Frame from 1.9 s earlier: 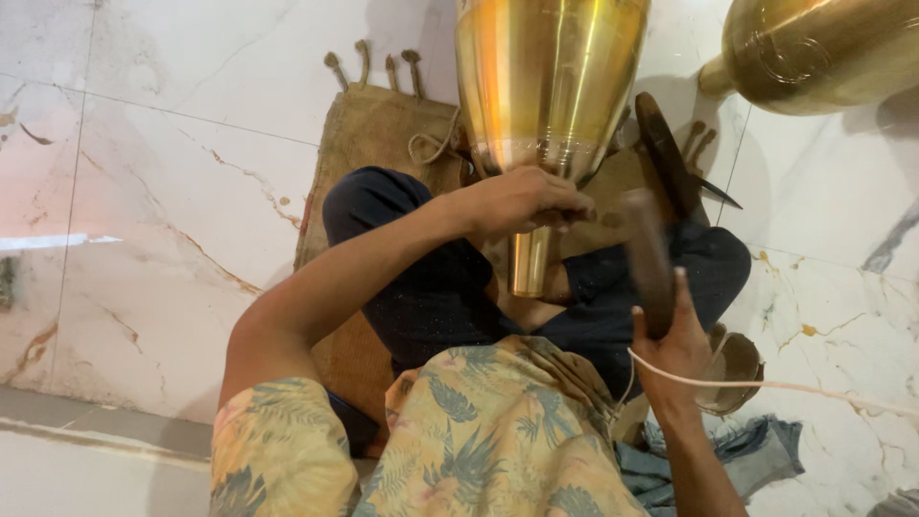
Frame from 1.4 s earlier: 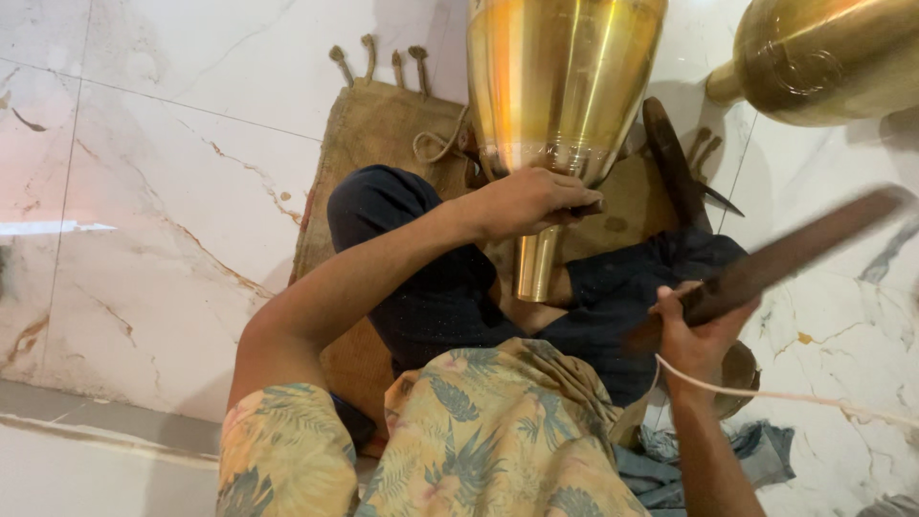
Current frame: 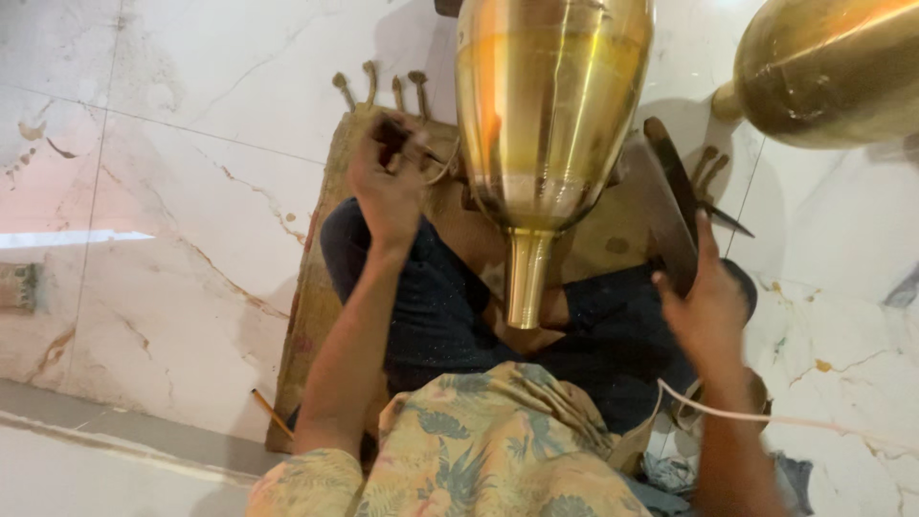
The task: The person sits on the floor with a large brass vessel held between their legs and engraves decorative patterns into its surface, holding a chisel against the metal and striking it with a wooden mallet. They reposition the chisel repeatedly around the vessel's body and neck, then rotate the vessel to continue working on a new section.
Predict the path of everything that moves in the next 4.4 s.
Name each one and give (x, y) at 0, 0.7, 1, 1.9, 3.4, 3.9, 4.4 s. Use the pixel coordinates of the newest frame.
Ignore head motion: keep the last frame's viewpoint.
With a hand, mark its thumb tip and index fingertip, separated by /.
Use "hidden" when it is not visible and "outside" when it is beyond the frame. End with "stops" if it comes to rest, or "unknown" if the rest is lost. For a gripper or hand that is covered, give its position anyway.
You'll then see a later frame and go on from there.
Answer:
wooden stick mallet: (669, 230) (574, 254) (574, 254) (574, 254) (726, 297) (689, 277) (658, 265)
small metal chisel: (402, 139) (406, 115) (409, 118) (405, 122) (582, 237) (577, 236) (571, 225)
left hand: (422, 135)/(404, 117) (420, 115)/(409, 105) (423, 116)/(411, 106) (419, 117)/(409, 107) (566, 256)/(601, 226) (563, 253)/(596, 232) (560, 243)/(586, 215)
right hand: (655, 277)/(707, 209) (791, 372)/(843, 349) (559, 384)/(589, 323) (509, 304)/(525, 269) (632, 317)/(705, 283) (624, 318)/(684, 278) (640, 285)/(696, 233)

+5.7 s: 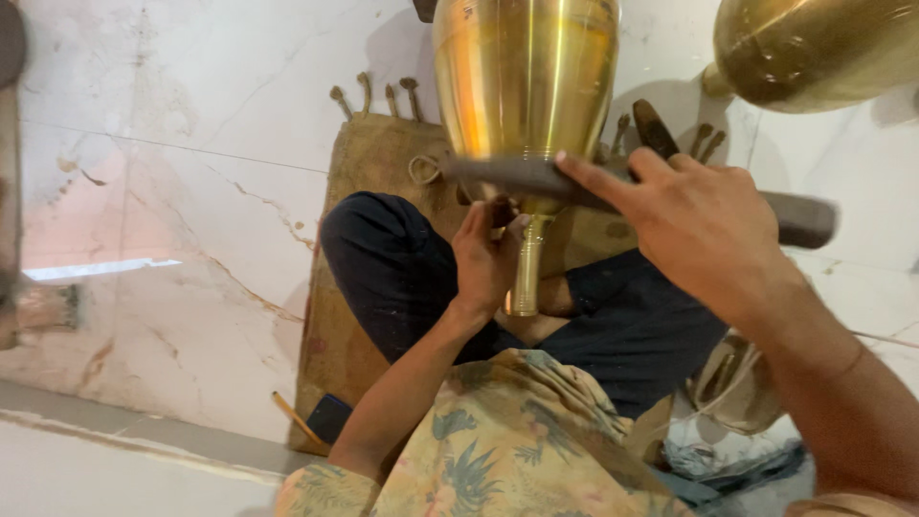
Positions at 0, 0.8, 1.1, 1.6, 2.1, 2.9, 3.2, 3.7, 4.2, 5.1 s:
wooden stick mallet: (639, 197) (680, 238) (627, 206) (621, 227) (632, 274) (727, 247) (639, 204) (614, 203) (615, 227) (833, 269)
small metal chisel: (501, 213) (570, 199) (547, 202) (553, 210) (562, 245) (568, 223) (555, 216) (509, 204) (452, 212) (517, 276)
left hand: (523, 216)/(511, 198) (569, 226)/(585, 190) (548, 229)/(556, 182) (555, 235)/(582, 206) (554, 259)/(582, 244) (558, 241)/(589, 212) (556, 233)/(571, 197) (529, 214)/(517, 189) (469, 218)/(467, 202) (546, 285)/(520, 267)
right hand: (627, 202)/(564, 144) (629, 289)/(690, 243) (634, 261)/(654, 203) (640, 269)/(679, 217) (635, 296)/(675, 275) (641, 276)/(716, 237) (647, 267)/(664, 206) (603, 199)/(555, 121) (575, 287)/(603, 246) (742, 285)/(773, 266)

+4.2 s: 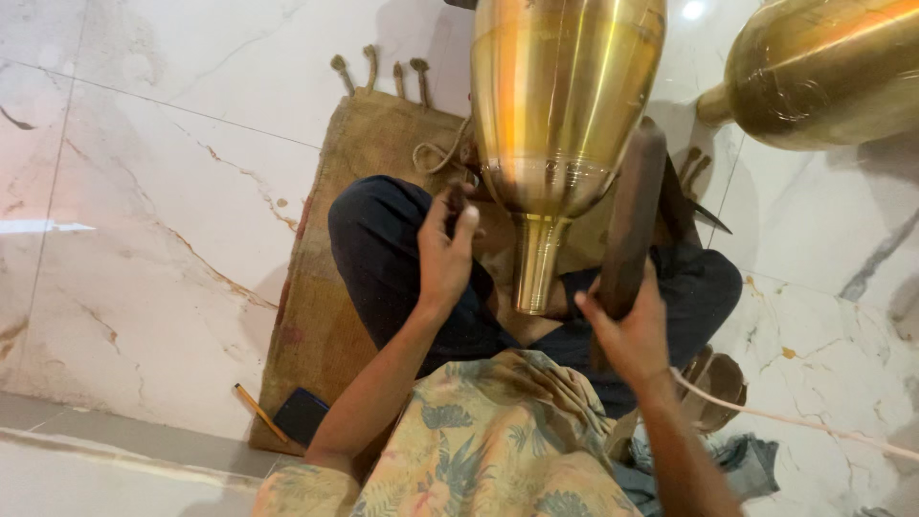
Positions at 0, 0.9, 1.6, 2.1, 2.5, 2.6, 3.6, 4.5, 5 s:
wooden stick mallet: (629, 237) (792, 289) (633, 235) (693, 275) (672, 264) (617, 257) (669, 206) (618, 174) (625, 253)
small metal chisel: (457, 205) (511, 275) (592, 222) (585, 223) (582, 224) (581, 223) (516, 198) (530, 205) (573, 237)
left hand: (475, 213)/(472, 196) (541, 287)/(512, 266) (576, 250)/(612, 213) (562, 236)/(596, 220) (565, 238)/(594, 218) (562, 243)/(589, 223) (533, 210)/(524, 187) (543, 215)/(537, 188) (555, 244)/(585, 228)
right hand: (579, 291)/(609, 253) (714, 299)/(739, 283) (609, 291)/(664, 245) (614, 304)/(676, 270) (610, 315)/(666, 273) (608, 316)/(665, 274) (687, 229)/(638, 165) (672, 231)/(655, 157) (620, 306)/(667, 266)

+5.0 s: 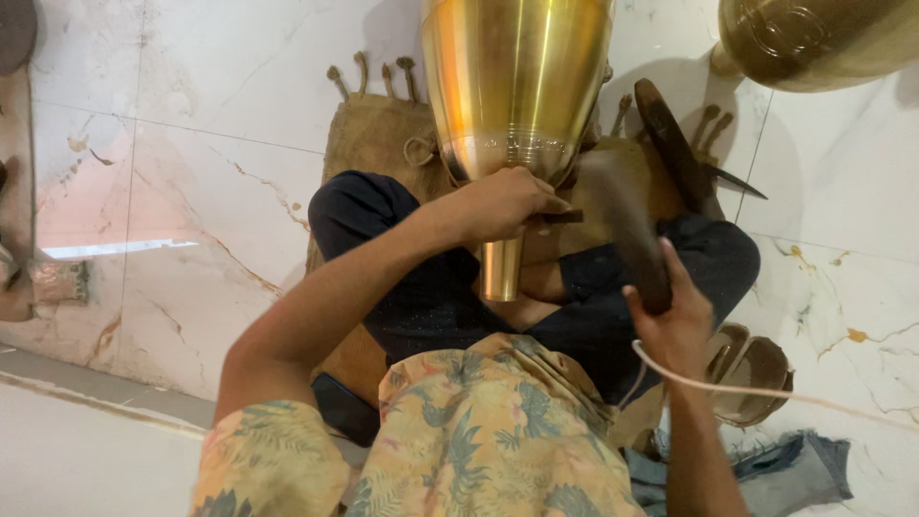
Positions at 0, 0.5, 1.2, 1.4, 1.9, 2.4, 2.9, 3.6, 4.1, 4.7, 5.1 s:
wooden stick mallet: (629, 230) (619, 188) (619, 208) (665, 249) (669, 239) (743, 230) (630, 176) (726, 114) (673, 42) (673, 142) (626, 213)
small metal chisel: (560, 217) (529, 182) (547, 204) (559, 232) (549, 226) (563, 206) (531, 187) (391, 100) (402, 73) (568, 195) (573, 203)
left hand: (542, 225)/(573, 206) (535, 207)/(540, 153) (547, 220)/(572, 193) (544, 245)/(578, 231) (538, 240)/(566, 221) (550, 225)/(582, 190) (541, 202)/(542, 172) (377, 77)/(380, 68) (388, 57)/(387, 46) (554, 221)/(592, 172) (559, 215)/(591, 191)
right hand: (626, 287)/(677, 240) (620, 252)/(659, 190) (636, 260)/(666, 237) (625, 281)/(650, 283) (642, 282)/(659, 277) (656, 269)/(727, 238) (658, 234)/(650, 145) (629, 184)/(671, 149) (620, 83)/(652, 42) (630, 214)/(690, 159) (614, 276)/(662, 216)

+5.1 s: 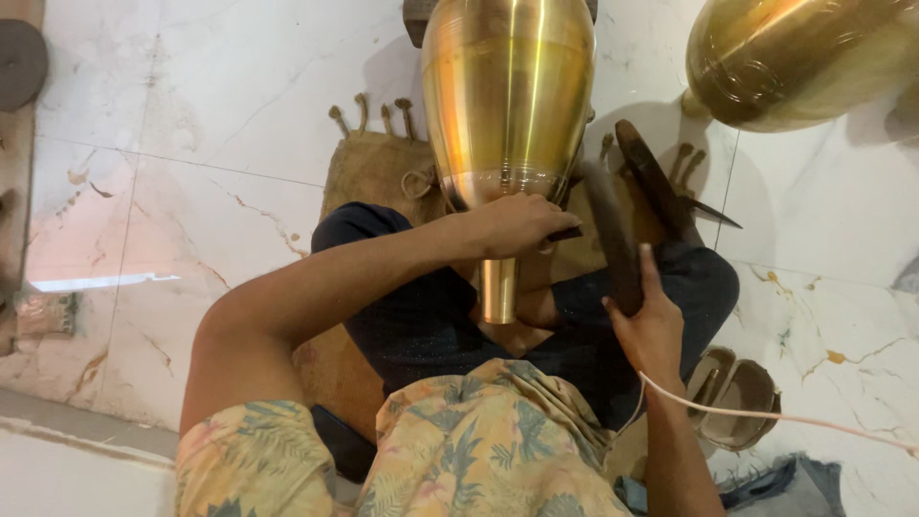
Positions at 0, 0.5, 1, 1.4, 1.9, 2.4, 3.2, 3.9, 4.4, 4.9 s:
wooden stick mallet: (613, 241) (613, 264) (661, 278) (672, 225) (599, 155) (608, 202) (589, 209) (592, 260) (592, 293) (592, 293)
small metal chisel: (563, 233) (559, 233) (557, 231) (544, 220) (500, 211) (478, 221) (526, 218) (423, 163) (318, 185) (378, 262)
left hand: (550, 244)/(579, 222) (545, 249)/(572, 228) (546, 247)/(575, 229) (539, 237)/(557, 209) (516, 224)/(512, 194) (497, 224)/(483, 207) (529, 228)/(535, 199) (448, 174)/(442, 152) (348, 170)/(357, 149) (391, 271)/(385, 231)
right hand: (604, 302)/(646, 244) (585, 322)/(638, 274) (606, 315)/(668, 274) (618, 293)/(678, 240) (618, 224)/(633, 131) (632, 211)/(546, 161) (630, 262)/(630, 198) (583, 314)/(596, 270) (503, 300)/(538, 254) (490, 291)/(509, 259)

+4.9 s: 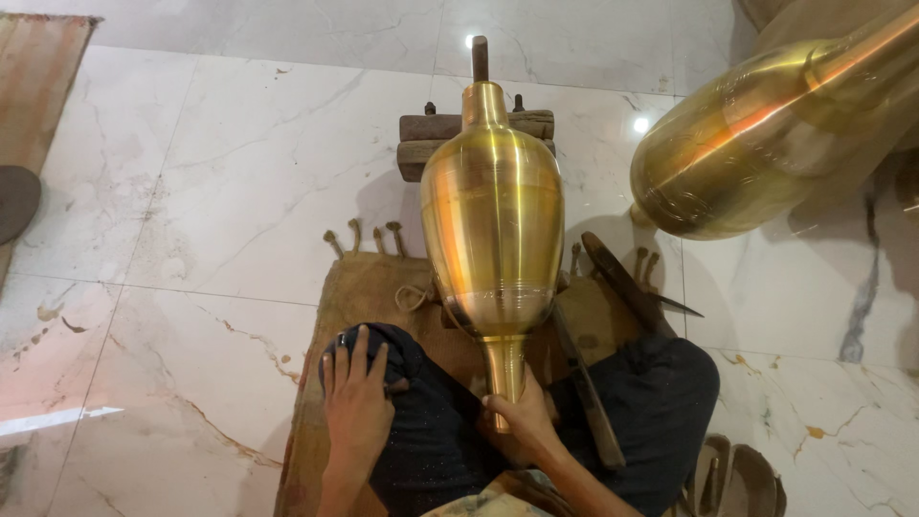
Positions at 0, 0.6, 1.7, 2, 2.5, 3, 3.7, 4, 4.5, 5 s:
wooden stick mallet: (589, 391) (589, 391) (578, 354) (634, 353) (635, 340) (615, 332) (596, 354) (643, 335) (623, 324) (605, 389)
small metal chisel: (376, 378) (378, 305) (464, 273) (525, 292) (545, 313) (537, 308) (549, 329) (542, 326) (544, 327) (556, 360)
left hand: (389, 386)/(383, 346) (397, 279)/(407, 280) (496, 278)/(483, 244) (542, 313)/(546, 271) (546, 332)/(562, 299) (539, 335)/(547, 287) (537, 349)/(563, 316) (536, 346)/(554, 309) (536, 347)/(552, 318) (537, 372)/(569, 357)
right hand: (487, 397)/(501, 362) (493, 406)/(496, 377) (596, 403)/(573, 370) (610, 384)/(652, 345) (601, 390)/(647, 351) (582, 390)/(609, 351) (586, 413)/(613, 354) (610, 394)/(658, 341) (625, 393)/(652, 329) (601, 437)/(634, 397)

